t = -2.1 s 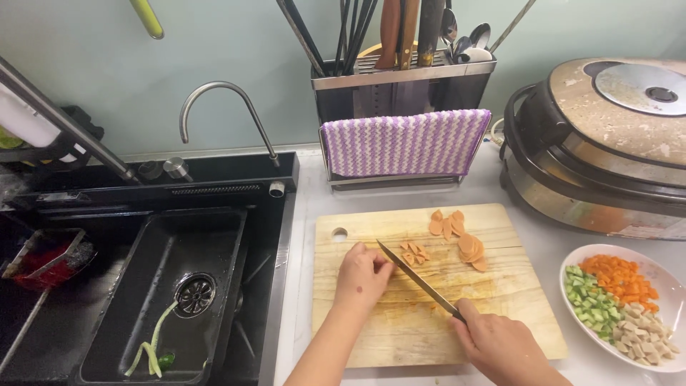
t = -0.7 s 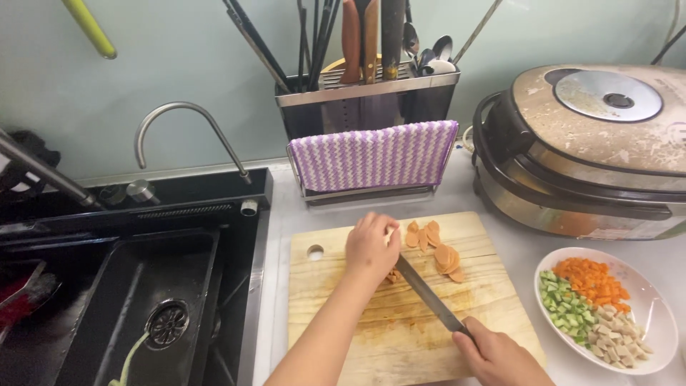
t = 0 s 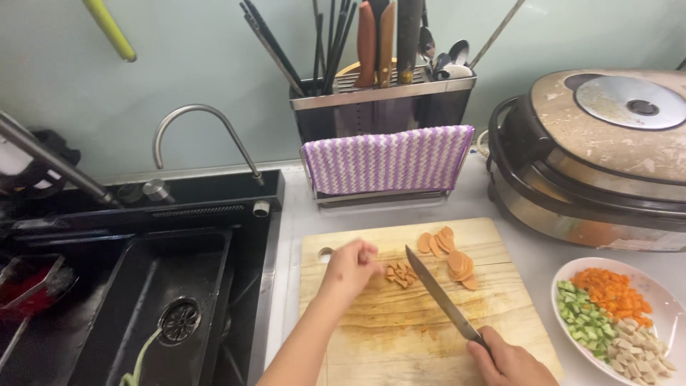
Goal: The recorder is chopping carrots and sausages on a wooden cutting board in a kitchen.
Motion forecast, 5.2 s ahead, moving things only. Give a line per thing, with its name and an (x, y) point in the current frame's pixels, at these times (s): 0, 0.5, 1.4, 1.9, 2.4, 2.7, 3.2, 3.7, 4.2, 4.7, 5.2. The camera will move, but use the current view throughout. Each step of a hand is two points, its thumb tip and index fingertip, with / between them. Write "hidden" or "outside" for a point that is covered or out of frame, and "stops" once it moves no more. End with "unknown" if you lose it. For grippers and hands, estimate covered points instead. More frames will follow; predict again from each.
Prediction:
kitchen knife with black handle: (446, 303) (405, 302) (433, 304) (432, 307) (422, 301) (410, 306) (406, 304) (415, 304) (397, 304) stops
orange sausage slice: (371, 257) (369, 282) hidden hidden hidden hidden hidden hidden hidden hidden hidden
orange sausage slice: (424, 243) (424, 243) (430, 239) (428, 238) (372, 279) (373, 280) (369, 279) (366, 282) (366, 280) (363, 282) (358, 277)
left hand: (377, 267)/(375, 256) (372, 283)/(364, 285) (426, 240)/(419, 227) (428, 248)/(424, 229) (371, 282)/(364, 275) (376, 279)/(367, 277) (367, 279)/(359, 272) (364, 283)/(364, 281) (363, 284)/(356, 271) (362, 285)/(349, 273) (356, 283)/(346, 267)
right hand: (472, 347)/(481, 345) (432, 340)/(445, 337) (461, 347)/(474, 351) (459, 348)/(470, 347) (448, 341)/(462, 339) (437, 344)/(453, 342) (432, 341)/(447, 342) (439, 340)/(451, 340) (423, 337)/(436, 334) (425, 343)/(439, 344) (425, 342)/(437, 342)

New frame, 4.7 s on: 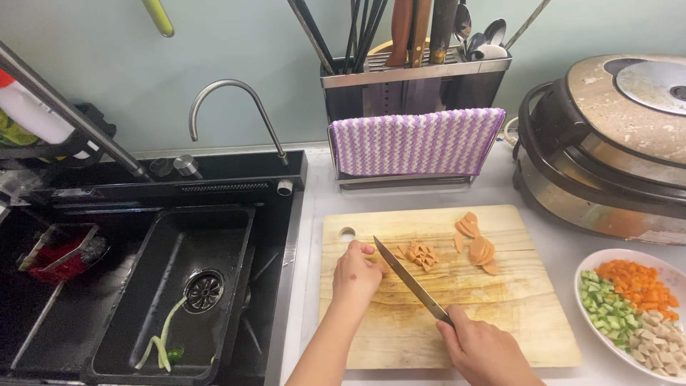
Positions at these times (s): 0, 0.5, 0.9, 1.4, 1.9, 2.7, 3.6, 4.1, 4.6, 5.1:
kitchen knife with black handle: (416, 287) (413, 288) (454, 290) (454, 295) (454, 297) (454, 293) (411, 287) (445, 278) (452, 279) (452, 284)
orange sausage slice: (459, 242) (459, 242) (459, 242) hidden hidden (468, 243) (377, 260) (406, 254) hidden hidden
left hand: (381, 266)/(369, 254) (375, 263)/(366, 247) (457, 230)/(451, 224) (457, 242)/(455, 236) (464, 250)/(453, 240) (468, 241)/(453, 234) (375, 266)/(367, 250) (404, 264)/(397, 251) (437, 222)/(441, 213) (463, 231)/(466, 226)
right hand: (442, 325)/(456, 328) (442, 324)/(454, 325) (477, 324)/(487, 329) (474, 327)/(484, 329) (471, 324)/(482, 330) (474, 323)/(482, 327) (441, 325)/(455, 323) (475, 319)/(486, 323) (477, 317)/(487, 322) (479, 324)/(489, 322)

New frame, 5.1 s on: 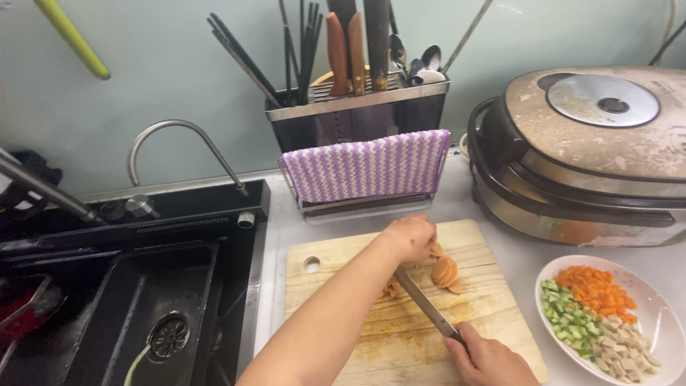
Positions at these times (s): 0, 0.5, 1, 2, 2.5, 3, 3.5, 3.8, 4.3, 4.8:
kitchen knife with black handle: (422, 301) (393, 313) (392, 308) (386, 304) (386, 306) (410, 313) (410, 314) (396, 320) (391, 300) (388, 299)
orange sausage slice: (432, 238) (346, 248) (350, 293) (350, 290) (348, 290) hidden hidden hidden hidden hidden
orange sausage slice: (435, 250) (435, 250) (435, 250) (435, 250) (435, 250) (435, 250) (435, 246) (346, 232) (348, 289) (345, 285)
left hand: (428, 248)/(431, 241) (348, 249)/(349, 241) (356, 292)/(350, 296) (357, 291)/(348, 292) (355, 294)/(350, 300) (379, 266)/(376, 259) (430, 258)/(433, 247) (348, 235)/(348, 232) (352, 294)/(344, 287) (351, 292)/(340, 280)
right hand: (450, 342)/(461, 338) (423, 347)/(434, 340) (420, 345)/(435, 341) (416, 340)/(432, 337) (414, 343)/(431, 339) (439, 349)/(449, 345) (436, 349)/(446, 343) (431, 354)/(442, 346) (418, 335)/(433, 335) (416, 336)/(430, 334)

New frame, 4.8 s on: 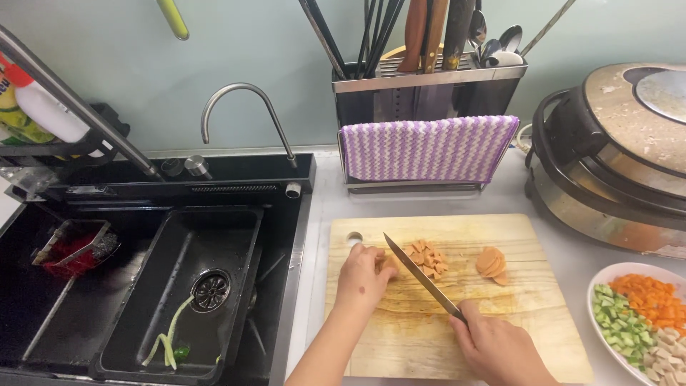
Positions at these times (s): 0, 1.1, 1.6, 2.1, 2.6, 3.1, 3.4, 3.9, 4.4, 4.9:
left hand: (393, 271)/(382, 258) (390, 263)/(384, 260) (392, 262)/(389, 264) (384, 264)/(383, 264) (389, 266)/(380, 276) (389, 264)/(385, 275) stops
right hand: (455, 322)/(468, 322) (451, 329)/(464, 329) (455, 325)/(468, 325) (456, 318)/(464, 306) (455, 314)/(463, 307) (441, 328)/(454, 324) (460, 322)/(471, 321) (447, 319)/(461, 314) (447, 323)/(460, 326) (450, 323)/(462, 324)

